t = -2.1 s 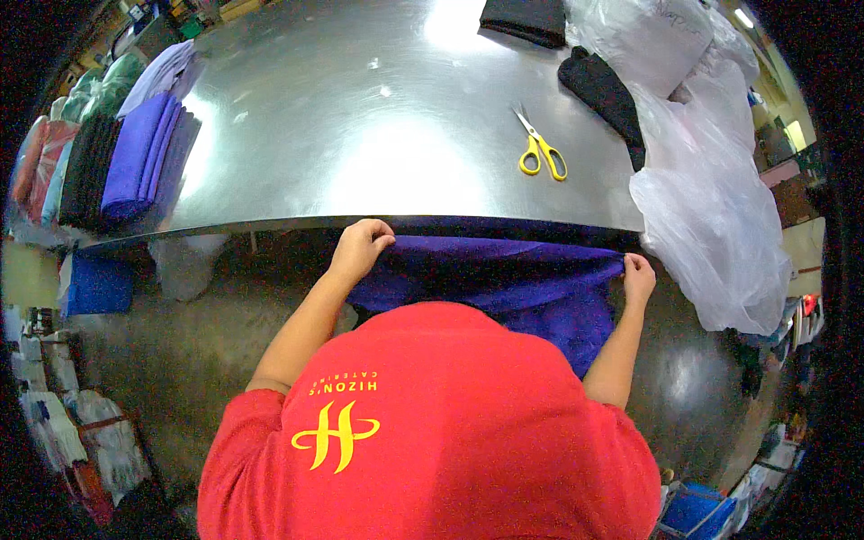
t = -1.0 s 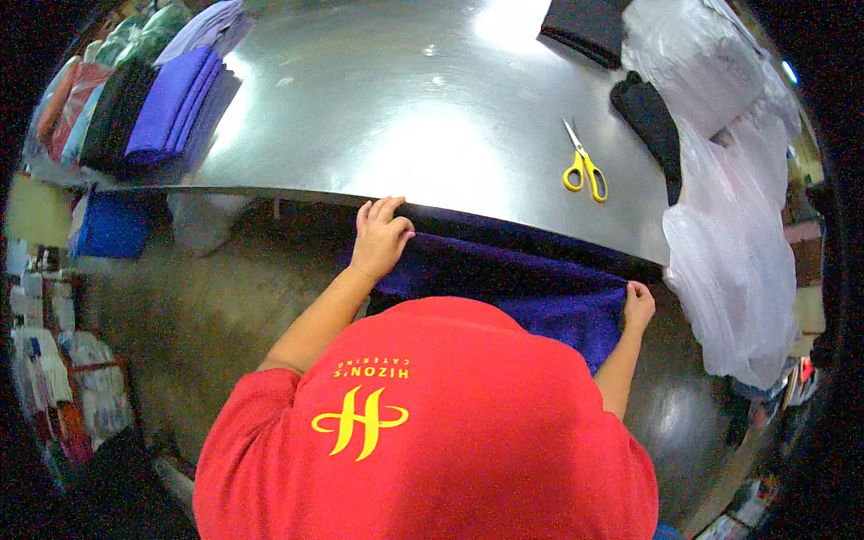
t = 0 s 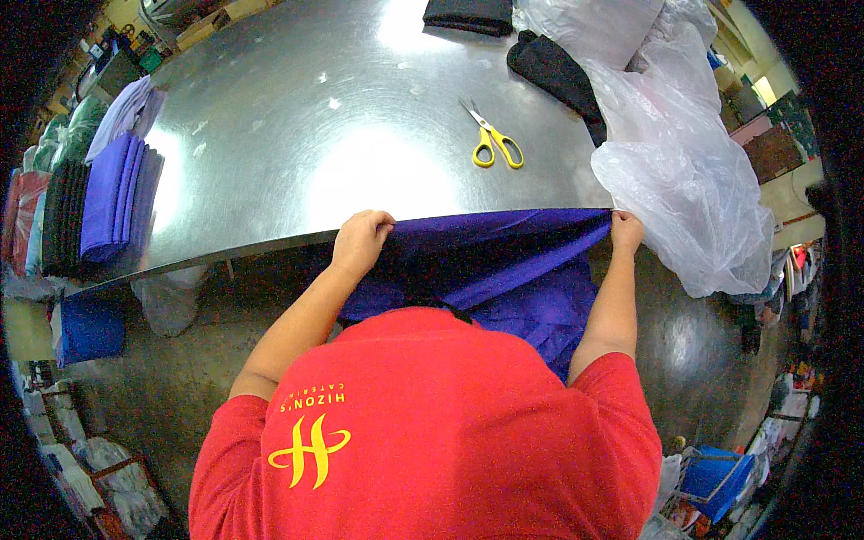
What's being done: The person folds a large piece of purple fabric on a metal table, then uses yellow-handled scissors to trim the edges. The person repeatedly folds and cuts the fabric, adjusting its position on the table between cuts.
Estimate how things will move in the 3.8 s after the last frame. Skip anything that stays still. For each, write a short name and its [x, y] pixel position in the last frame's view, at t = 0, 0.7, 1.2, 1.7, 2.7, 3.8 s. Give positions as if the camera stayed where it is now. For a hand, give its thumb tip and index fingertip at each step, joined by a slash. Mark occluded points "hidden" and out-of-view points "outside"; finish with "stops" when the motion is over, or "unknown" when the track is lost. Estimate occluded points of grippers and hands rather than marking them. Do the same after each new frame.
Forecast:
left hand: [389, 228]/[388, 224] [387, 226]/[385, 222] [390, 225]/[383, 224] [393, 224]/[382, 206] [393, 224]/[378, 227] [392, 223]/[381, 224]

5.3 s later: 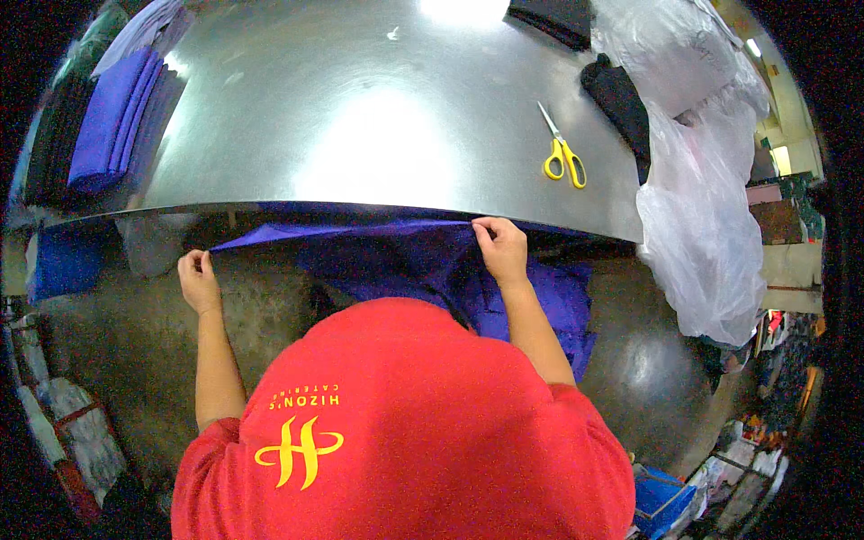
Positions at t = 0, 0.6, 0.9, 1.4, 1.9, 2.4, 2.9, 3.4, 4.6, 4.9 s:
large purple fabric: [385, 254] [347, 241] [340, 238] [335, 232] [344, 231] [400, 258] [459, 232] [488, 229] [553, 219] [534, 227]
left hand: [205, 251]/[201, 254] [209, 226]/[204, 229] [212, 222]/[207, 225] [220, 203]/[215, 206] [226, 199]/[219, 201] [400, 235]/[403, 217] [472, 163]/[461, 157] [468, 141]/[465, 137] [542, 214]/[555, 206] [544, 203]/[545, 196]
right hand: [479, 226]/[481, 223] [470, 209]/[476, 213] [474, 207]/[481, 210] [478, 207]/[484, 206] [469, 209]/[475, 207] [411, 230]/[413, 225] [522, 272]/[522, 259] [582, 303]/[575, 296] [582, 205]/[590, 194] [558, 232]/[588, 218]

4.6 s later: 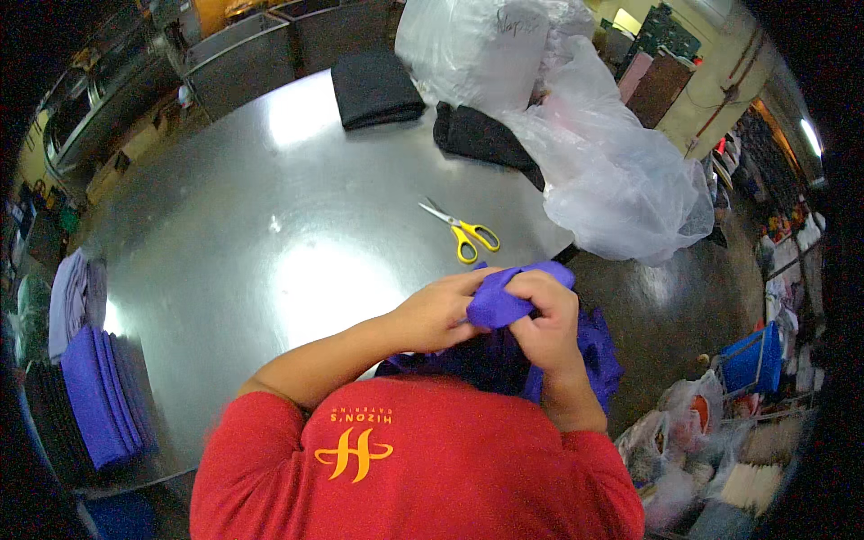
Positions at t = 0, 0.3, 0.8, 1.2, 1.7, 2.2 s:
large purple fabric: [493, 331] [484, 339] [457, 339] [502, 316] [482, 296] [368, 322]
left hand: [483, 329]/[488, 314] [478, 320]/[475, 314] [497, 301]/[496, 295] [411, 296]/[408, 294] [436, 332]/[434, 327] [314, 333]/[314, 332]
right hand: [507, 306]/[507, 293] [505, 323]/[520, 292] [462, 382]/[455, 357] [551, 330]/[557, 316] [453, 341]/[443, 314] [395, 303]/[382, 291]

